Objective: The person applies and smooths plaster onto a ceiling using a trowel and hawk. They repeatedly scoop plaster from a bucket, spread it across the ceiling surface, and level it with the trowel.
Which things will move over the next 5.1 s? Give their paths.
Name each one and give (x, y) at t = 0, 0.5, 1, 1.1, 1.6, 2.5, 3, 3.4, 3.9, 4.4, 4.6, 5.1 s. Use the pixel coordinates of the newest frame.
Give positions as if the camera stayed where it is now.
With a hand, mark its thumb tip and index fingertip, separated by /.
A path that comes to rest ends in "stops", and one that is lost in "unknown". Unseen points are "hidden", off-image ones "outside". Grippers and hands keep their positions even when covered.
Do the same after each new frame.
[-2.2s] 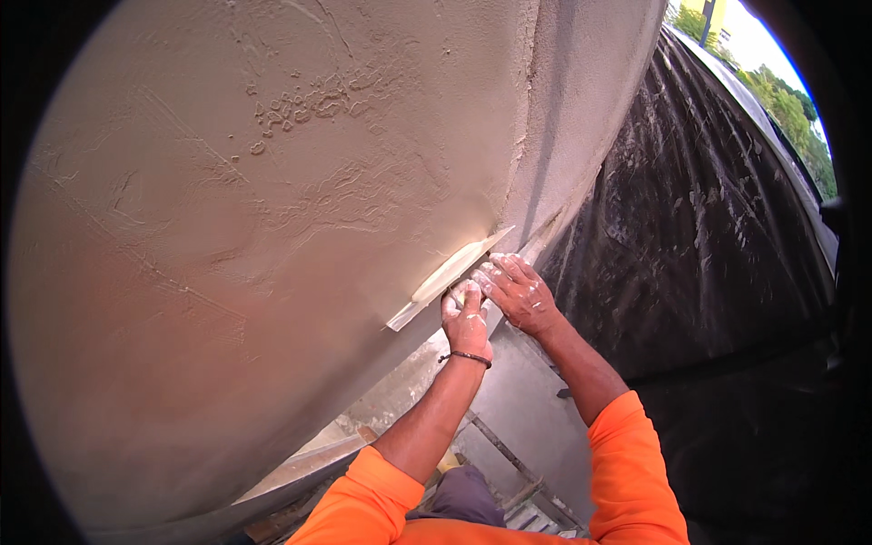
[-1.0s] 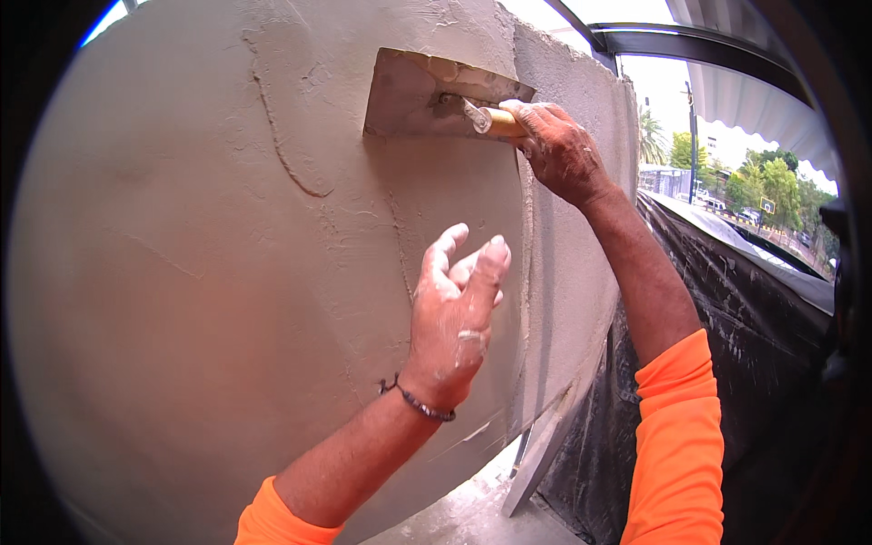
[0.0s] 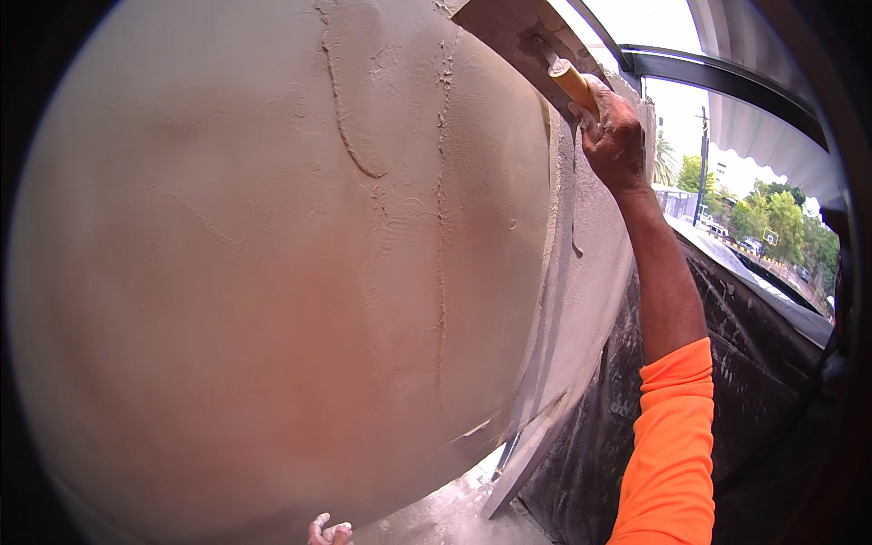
steel plastering trowel with yellow handle: (541, 49) (506, 110) (555, 335) (521, 405) (478, 444) (472, 347) (421, 256) (410, 384) (344, 401) (453, 458) (445, 461) (496, 493)
left hand: (346, 527)/(328, 513) (352, 530)/(335, 517) outside outside outside outside outside outside outside outside outside outside
right hand: (577, 107)/(584, 79) (531, 115)/(533, 86) (556, 346)/(563, 340) (523, 406)/(530, 405) (481, 442)/(480, 448) (478, 349)/(482, 351) (423, 256)/(436, 264) (409, 380)/(421, 384) (372, 433)/(385, 425) (458, 484)/(469, 471) (457, 485)/(467, 474) (502, 511)/(498, 510)

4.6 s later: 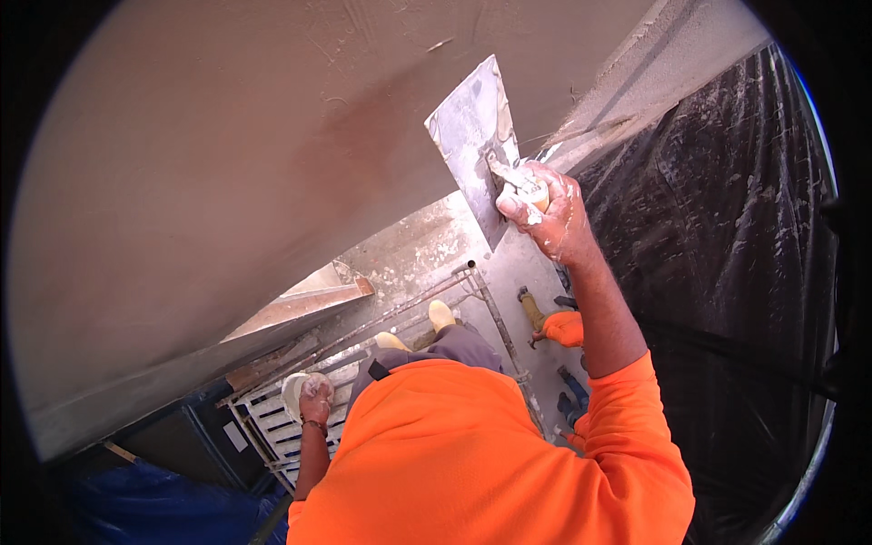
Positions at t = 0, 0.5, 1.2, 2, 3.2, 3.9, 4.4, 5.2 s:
steel plastering trowel with yellow handle: (484, 157) (553, 230) (538, 191) (466, 195) hidden hidden hidden hidden
left hand: (324, 384)/(321, 380) (314, 384)/(310, 379) (336, 370)/(332, 365) (369, 361)/(358, 357) (366, 351)/(356, 348) (366, 345)/(356, 344) (360, 345)/(350, 342) (357, 340)/(348, 337)
right hand: (500, 202)/(514, 185) (557, 265)/(549, 256) (512, 237)/(530, 229) (476, 224)/(494, 226) unknown

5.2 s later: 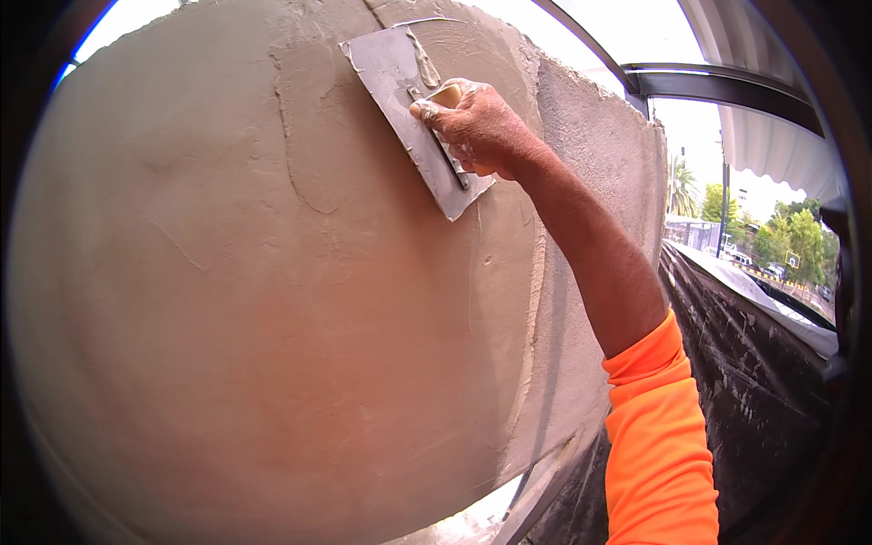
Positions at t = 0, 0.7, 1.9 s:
steel plastering trowel with yellow handle: (421, 123) (541, 72) (418, 47)
right hand: (421, 110)/(437, 119) (532, 52)/(545, 66) (407, 23)/(422, 37)

